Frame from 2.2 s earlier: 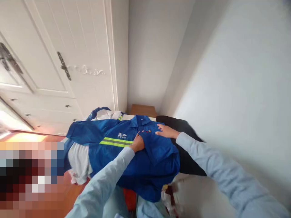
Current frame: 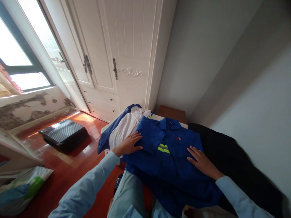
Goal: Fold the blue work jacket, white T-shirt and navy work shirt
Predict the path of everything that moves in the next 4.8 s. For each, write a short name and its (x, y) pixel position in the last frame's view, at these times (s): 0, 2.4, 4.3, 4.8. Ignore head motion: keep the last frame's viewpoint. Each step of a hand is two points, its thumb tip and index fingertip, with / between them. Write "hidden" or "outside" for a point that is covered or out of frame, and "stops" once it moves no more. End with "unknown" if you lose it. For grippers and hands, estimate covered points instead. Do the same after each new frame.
blue work jacket: (166, 159) (163, 155) (159, 195) (167, 166)
left hand: (142, 147)/(143, 137) (134, 165)/(130, 165) (101, 205)/(106, 177) unknown
right hand: (187, 158)/(186, 149) (177, 208)/(178, 201) outside unknown

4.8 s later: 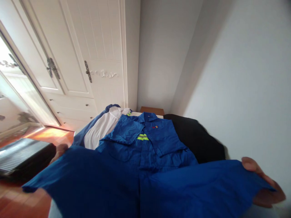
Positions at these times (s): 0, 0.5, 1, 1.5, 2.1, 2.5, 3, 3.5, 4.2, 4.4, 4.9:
blue work jacket: (147, 152) (151, 133) (149, 134) (149, 135) (149, 136) (151, 139) (150, 133) (151, 138) (148, 132) stops

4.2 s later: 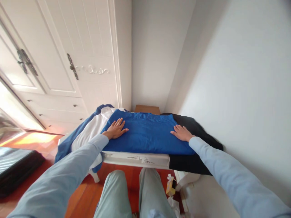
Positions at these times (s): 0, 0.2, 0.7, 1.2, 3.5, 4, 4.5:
left hand: (128, 129)/(126, 122) (136, 138)/(135, 127) (114, 150)/(114, 138) (99, 149)/(97, 148) (108, 130)/(108, 128) (139, 122)/(139, 119) (130, 120)/(128, 116)
right hand: (170, 131)/(172, 127) (150, 133)/(150, 127) (172, 148)/(169, 141) (180, 151)/(177, 144) (177, 151)/(175, 143) (150, 126)/(149, 121) (162, 121)/(161, 118)

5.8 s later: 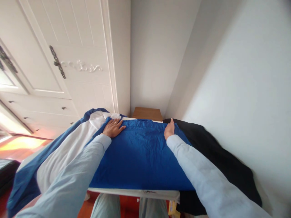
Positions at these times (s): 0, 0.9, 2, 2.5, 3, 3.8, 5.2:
left hand: (125, 126)/(122, 121) (133, 129)/(132, 118) (113, 130)/(117, 134) (113, 132)/(118, 135) (114, 132)/(117, 134) (111, 131)/(117, 135) (129, 121)/(120, 116)
right hand: (164, 130)/(165, 125) (169, 127)/(167, 117) (168, 133)/(169, 137) (169, 133)/(168, 139) (170, 134)/(168, 139) (170, 135)/(168, 139) (172, 136)/(171, 133)

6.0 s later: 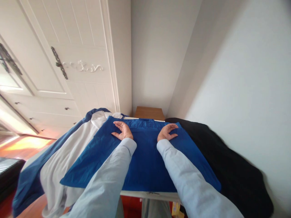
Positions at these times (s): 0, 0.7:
left hand: (131, 123)/(127, 118) (106, 168)/(109, 162)

